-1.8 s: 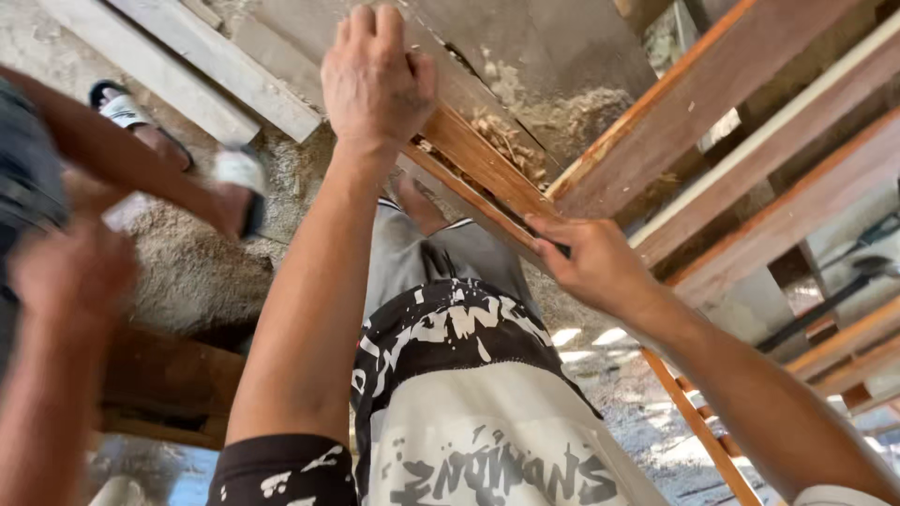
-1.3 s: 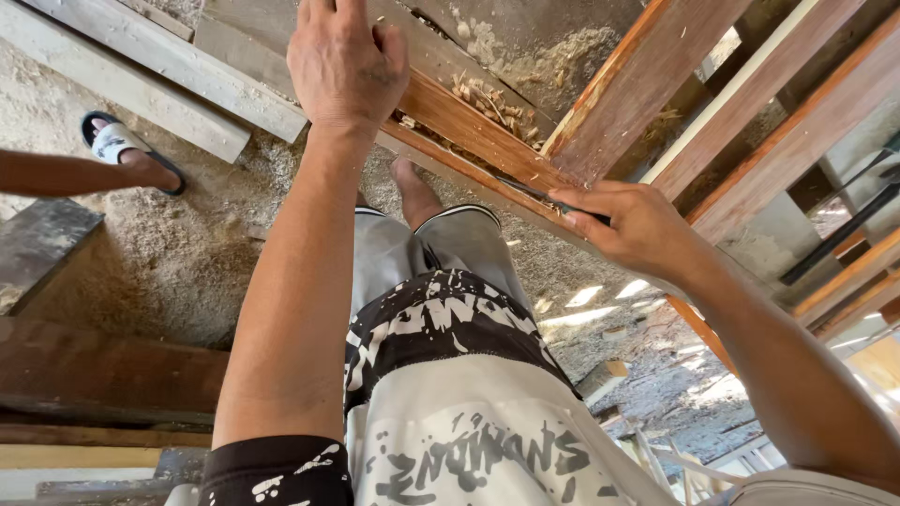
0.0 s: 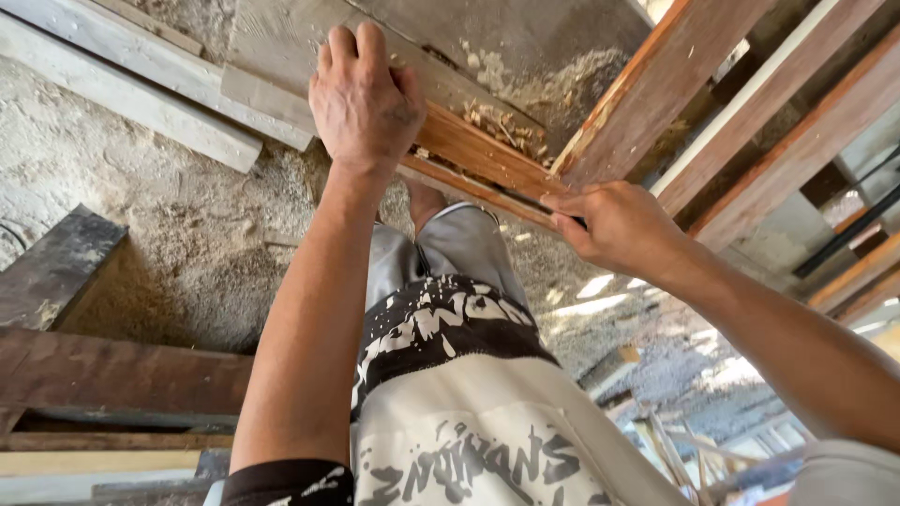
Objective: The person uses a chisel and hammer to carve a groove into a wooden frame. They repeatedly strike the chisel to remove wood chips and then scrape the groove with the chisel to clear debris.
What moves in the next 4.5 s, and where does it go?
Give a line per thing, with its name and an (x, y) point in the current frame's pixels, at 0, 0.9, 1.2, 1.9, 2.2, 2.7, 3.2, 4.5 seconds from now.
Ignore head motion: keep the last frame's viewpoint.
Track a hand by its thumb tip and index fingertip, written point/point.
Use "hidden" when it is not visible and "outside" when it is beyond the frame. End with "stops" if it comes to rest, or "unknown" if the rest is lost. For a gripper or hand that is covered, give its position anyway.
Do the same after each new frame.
green-handled chisel: (546, 209) (538, 222) (539, 246) (539, 195) (546, 237) (537, 228) (558, 215) (549, 228)
left hand: (394, 73)/(370, 52) (386, 65)/(362, 29) (382, 63)/(353, 23) (388, 63)/(365, 32) (389, 68)/(364, 36) (396, 68)/(367, 43) (395, 73)/(369, 56) (391, 65)/(365, 28)
right hand: (553, 221)/(540, 197) (545, 259)/(532, 216) (541, 269)/(539, 221) (547, 221)/(535, 197) (547, 258)/(544, 221) (542, 252)/(541, 222) (559, 236)/(552, 215) (565, 241)/(551, 212)

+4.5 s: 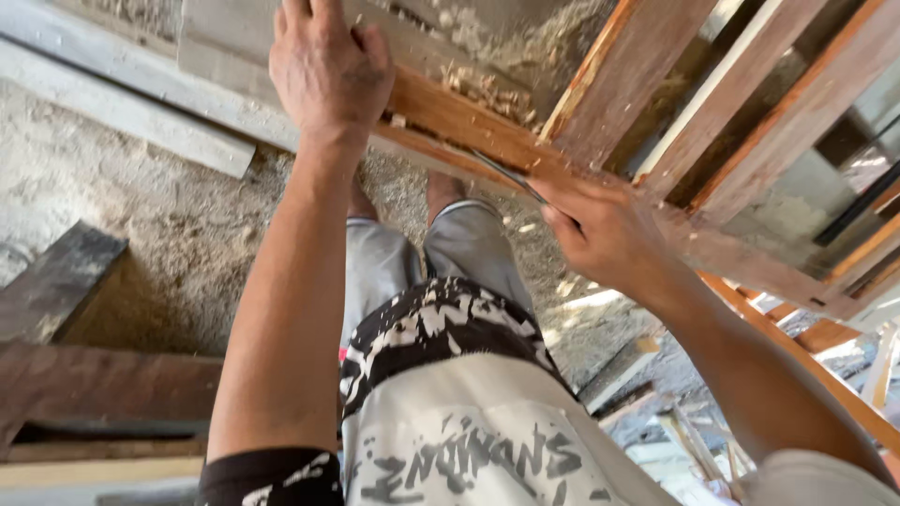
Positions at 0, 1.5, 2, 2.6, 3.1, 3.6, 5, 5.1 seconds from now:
green-handled chisel: (532, 193) (547, 201) (644, 224) (663, 230) (597, 188) (566, 164) (543, 181) (547, 170)
left hand: (354, 31)/outside (349, 29)/outside (326, 23)/(325, 19) (510, 266)/(514, 262) (374, 52)/(372, 66) outside/(360, 5) outside outside
right hand: (548, 205)/(533, 175) (563, 221)/(546, 183) (657, 252)/(647, 216) (674, 255)/(659, 211) (610, 207)/(591, 182) (572, 178)/(557, 165) (552, 208)/(554, 177) (552, 209)/(552, 178)

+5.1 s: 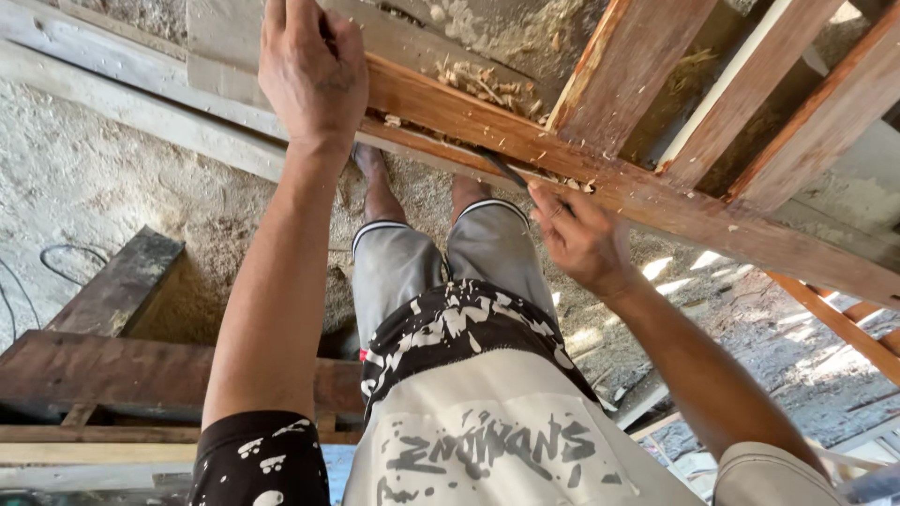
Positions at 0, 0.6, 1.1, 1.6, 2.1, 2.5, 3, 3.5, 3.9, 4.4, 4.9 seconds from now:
green-handled chisel: (523, 183) (517, 167) (525, 192) (542, 192) (483, 198) (533, 194) (463, 173) (457, 152) (473, 163) (481, 169) (469, 142)
left hand: (325, 28)/(315, 31) (331, 14)/(319, 17) (324, 25)/(313, 17) (317, 29)/(304, 10) (308, 13)/(302, 14) (310, 33)/(298, 22) (310, 23)/(293, 9) (314, 29)/(297, 31) (318, 28)/(297, 28) (312, 19)/outside (321, 24)/(297, 3)
right hand: (531, 221)/(527, 190) (526, 209)/(520, 181) (541, 218)/(532, 193) (549, 218)/(536, 200) (492, 201)/(478, 178) (549, 225)/(539, 203) (488, 207)/(468, 169) (472, 150)/(470, 138) (494, 185)/(493, 166) (487, 177)/(486, 158) (498, 144)/(496, 158)

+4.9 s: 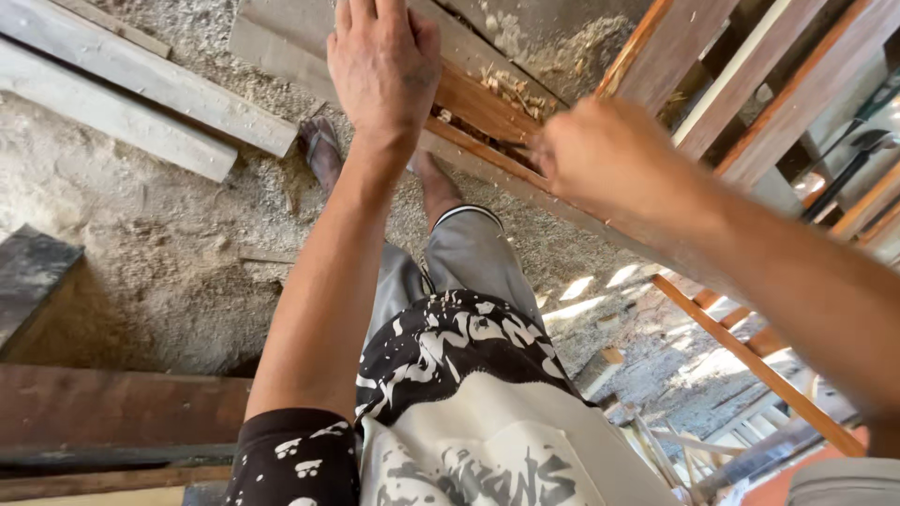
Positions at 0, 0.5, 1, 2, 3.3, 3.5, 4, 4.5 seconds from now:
green-handled chisel: (532, 153) (526, 163) (533, 177) (576, 191) (539, 166) (595, 214) (587, 202) (546, 184)
left hand: (407, 23)/outside (406, 18)/outside (405, 17)/outside (399, 26)/(383, 32) (402, 26)/(386, 27) (402, 23)/(386, 22) (406, 18)/outside (402, 18)/(391, 11)
right hand: (564, 157)/(553, 170) (568, 184)/(568, 200) (559, 185)/(571, 198) (583, 207)/(569, 185) (559, 215)/(546, 183) (600, 246)/(588, 220) (588, 232)/(578, 200) (574, 223)/(558, 194)

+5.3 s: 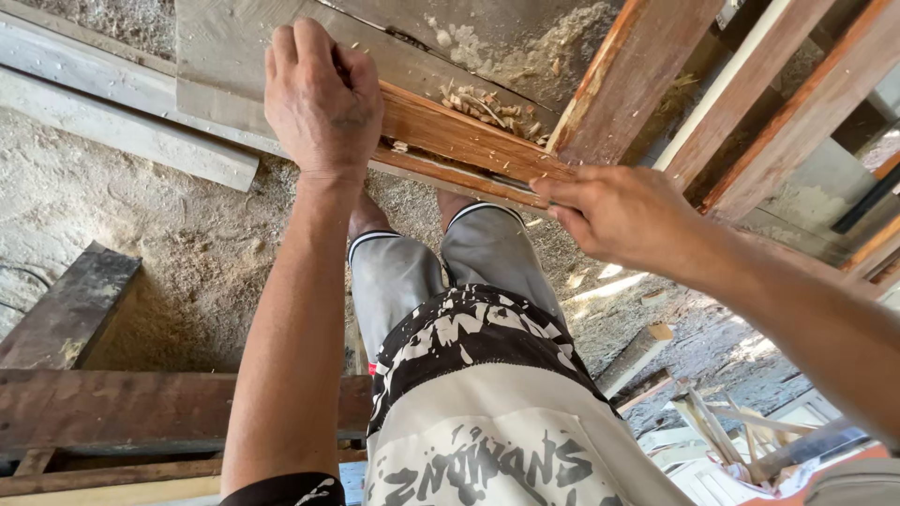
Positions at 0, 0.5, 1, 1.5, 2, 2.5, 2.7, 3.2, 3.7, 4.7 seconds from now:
green-handled chisel: (540, 191) (524, 206) (519, 197) (536, 220) (555, 207) (569, 215) (545, 199) (551, 188) (532, 210) (547, 222)
left hand: (343, 44)/(330, 52) (357, 52)/(338, 54) (358, 45)/(338, 47) (363, 57)/(343, 55) stops
right hand: (566, 211)/(541, 189) (529, 246)/(526, 215) (523, 219)/(509, 192) (535, 262)/(532, 231) (564, 230)/(551, 213) (579, 221)/(555, 204) (562, 236)/(551, 216) (564, 195)/(555, 188) (543, 236)/(539, 206) (549, 250)/(537, 209)

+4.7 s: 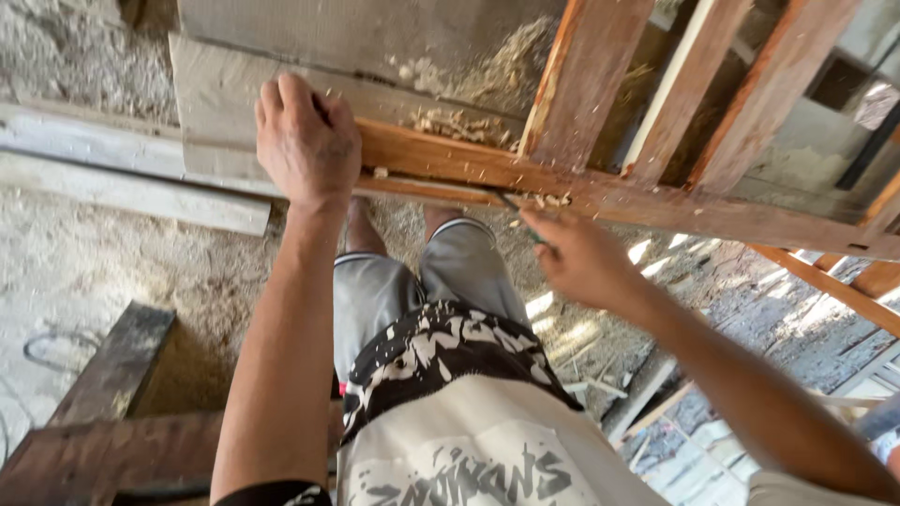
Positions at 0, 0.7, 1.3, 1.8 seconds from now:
green-handled chisel: (525, 218) (522, 223) (548, 181) (513, 211)
right hand: (530, 246)/(514, 206) (523, 244)/(521, 207) (543, 194)/(525, 175) (514, 226)/(508, 195)

